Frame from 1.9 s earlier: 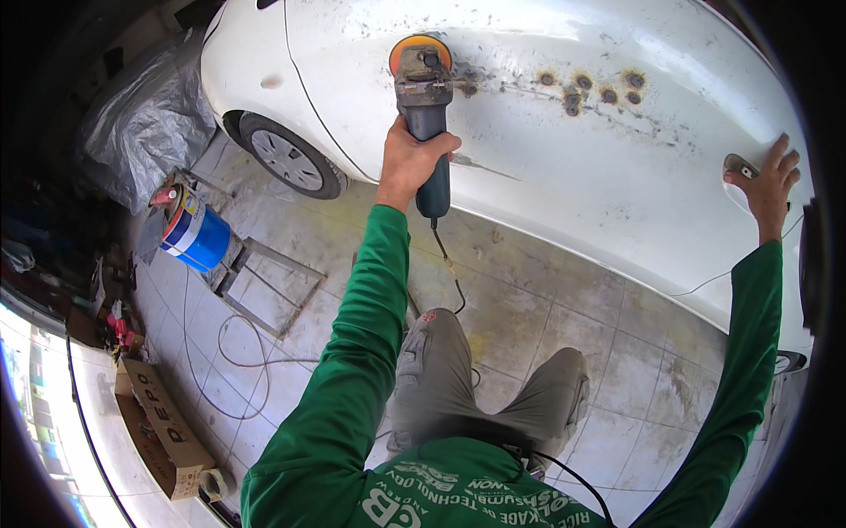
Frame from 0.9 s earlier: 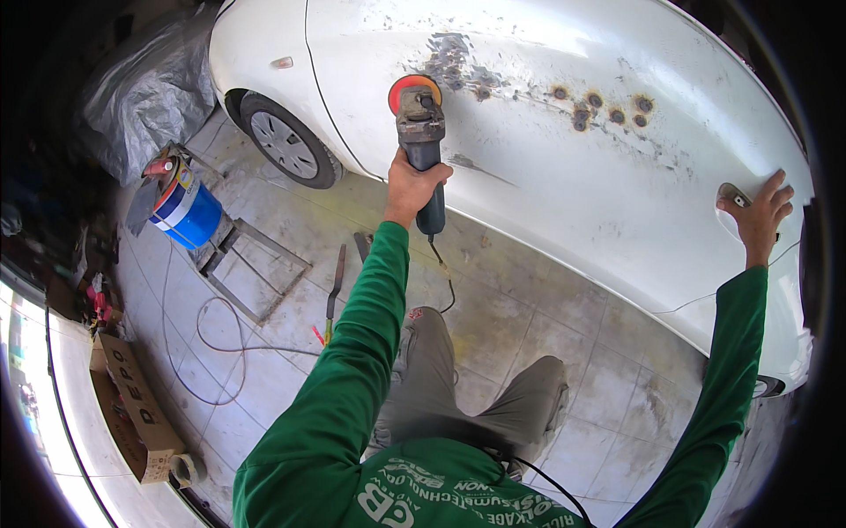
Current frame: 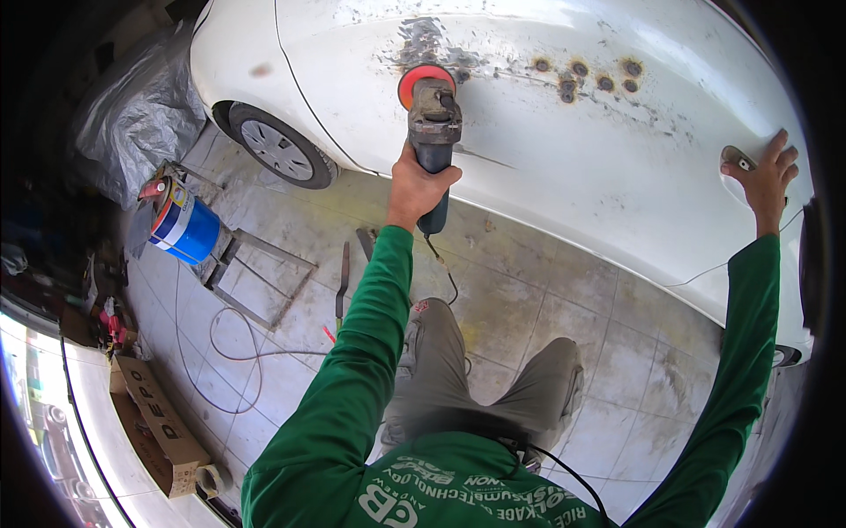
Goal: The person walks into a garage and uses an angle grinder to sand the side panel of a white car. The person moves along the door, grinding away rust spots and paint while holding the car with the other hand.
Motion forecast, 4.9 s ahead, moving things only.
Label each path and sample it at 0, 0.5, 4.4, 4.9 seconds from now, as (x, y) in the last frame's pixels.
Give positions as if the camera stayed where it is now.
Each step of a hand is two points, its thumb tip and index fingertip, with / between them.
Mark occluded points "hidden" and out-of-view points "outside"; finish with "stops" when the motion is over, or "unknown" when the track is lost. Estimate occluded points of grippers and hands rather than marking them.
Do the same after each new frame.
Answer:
angle grinder with orange disc: (434, 140) (452, 146) (383, 104) (406, 114)
left hand: (456, 169)/(436, 149) (469, 178)/(449, 157) (410, 127)/(394, 117) (432, 142)/(414, 130)

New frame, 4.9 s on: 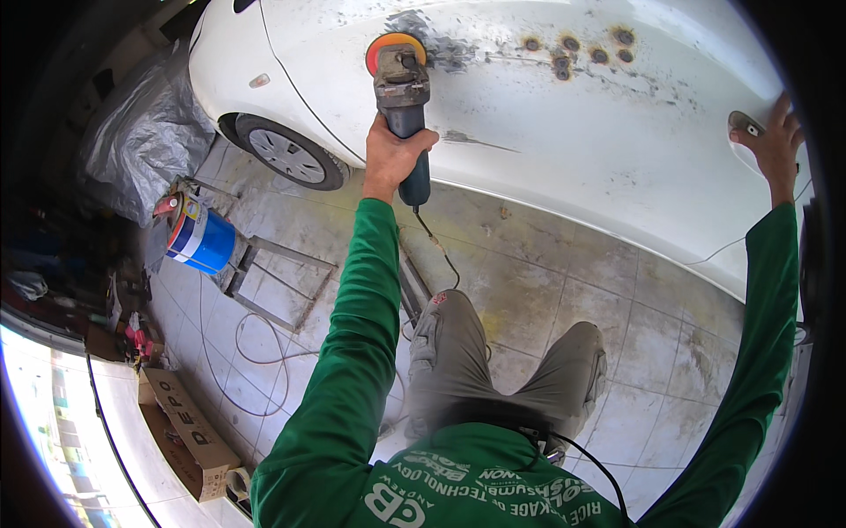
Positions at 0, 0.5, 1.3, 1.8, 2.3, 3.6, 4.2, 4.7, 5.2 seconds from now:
angle grinder with orange disc: (403, 108) (428, 132) (544, 140) (532, 147) (517, 130) (494, 110) (503, 112) (486, 124) (511, 123)
left hand: (431, 133)/(414, 123) (458, 158)/(441, 144) (562, 179)/(537, 149) (552, 184)/(530, 157) (551, 166)/(525, 142) (530, 145)/(509, 131) (530, 148)/(508, 131) (523, 156)/(499, 143) (534, 161)/(515, 145)

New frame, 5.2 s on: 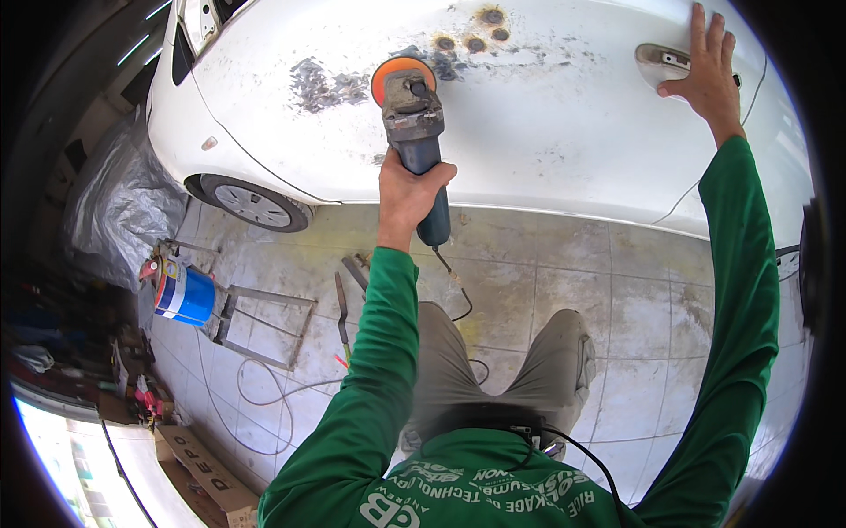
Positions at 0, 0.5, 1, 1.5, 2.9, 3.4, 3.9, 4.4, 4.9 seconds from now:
angle grinder with orange disc: (415, 139) (458, 140) (468, 140) (436, 130) (436, 130) (458, 127) (459, 132) (456, 119) (497, 121)
left hand: (444, 168)/(425, 158) (480, 171)/(455, 155) (485, 175)/(462, 157) (477, 160)/(451, 144) (471, 160)/(441, 139) (491, 160)/(463, 140) (492, 164)/(464, 146) (492, 152)/(466, 137) (518, 157)/(488, 134)
right hand: (654, 89)/(701, 8) (669, 80)/(692, 2) (664, 82)/(688, 2) (662, 81)/(689, 1) (664, 78)/outside (661, 89)/(699, 7) (656, 89)/(695, 4) (657, 82)/outside (662, 81)/(689, 1)

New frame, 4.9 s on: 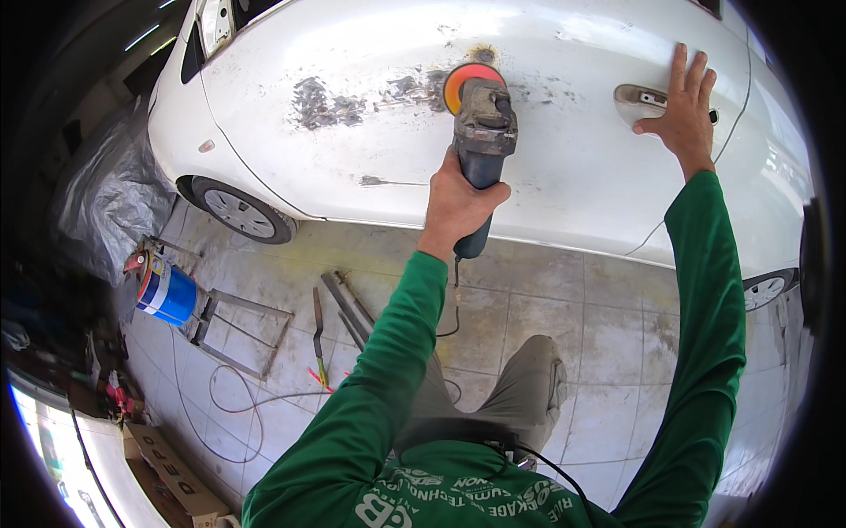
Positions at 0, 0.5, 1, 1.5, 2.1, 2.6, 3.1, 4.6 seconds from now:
angle grinder with orange disc: (482, 150) (479, 149) (463, 141) (482, 133) (475, 124) (456, 131) (467, 135) (328, 222)
left hand: (499, 185)/(473, 162) (506, 182)/(481, 160) (498, 173)/(472, 156) (507, 170)/(482, 150) (498, 159)/(471, 136) (487, 161)/(458, 141) (497, 168)/(466, 147) (351, 230)/(344, 228)
right hand: (645, 119)/(679, 42) (645, 117)/(678, 42) (644, 115)/(678, 42) (643, 117)/(678, 41) (643, 117)/(679, 43) (644, 115)/(678, 43) (644, 116)/(679, 42) (627, 87)/(628, 1)

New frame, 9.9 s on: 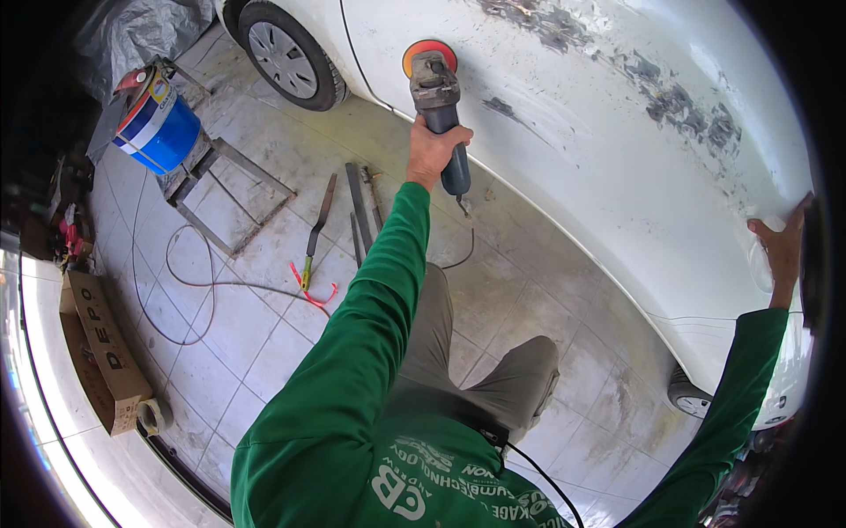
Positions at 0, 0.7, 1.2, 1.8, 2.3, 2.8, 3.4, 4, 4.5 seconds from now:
angle grinder with orange disc: (439, 110) (444, 91) (526, 129) (455, 80) (447, 64) (441, 58) (466, 58) (463, 61) (506, 80)
left hand: (475, 135)/(461, 126) (479, 122)/(467, 112) (537, 165)/(529, 140) (483, 119)/(469, 103) (468, 95)/(455, 82) (457, 90)/(441, 67) (472, 92)/(460, 57) (481, 103)/(464, 74) (522, 123)/(502, 88)

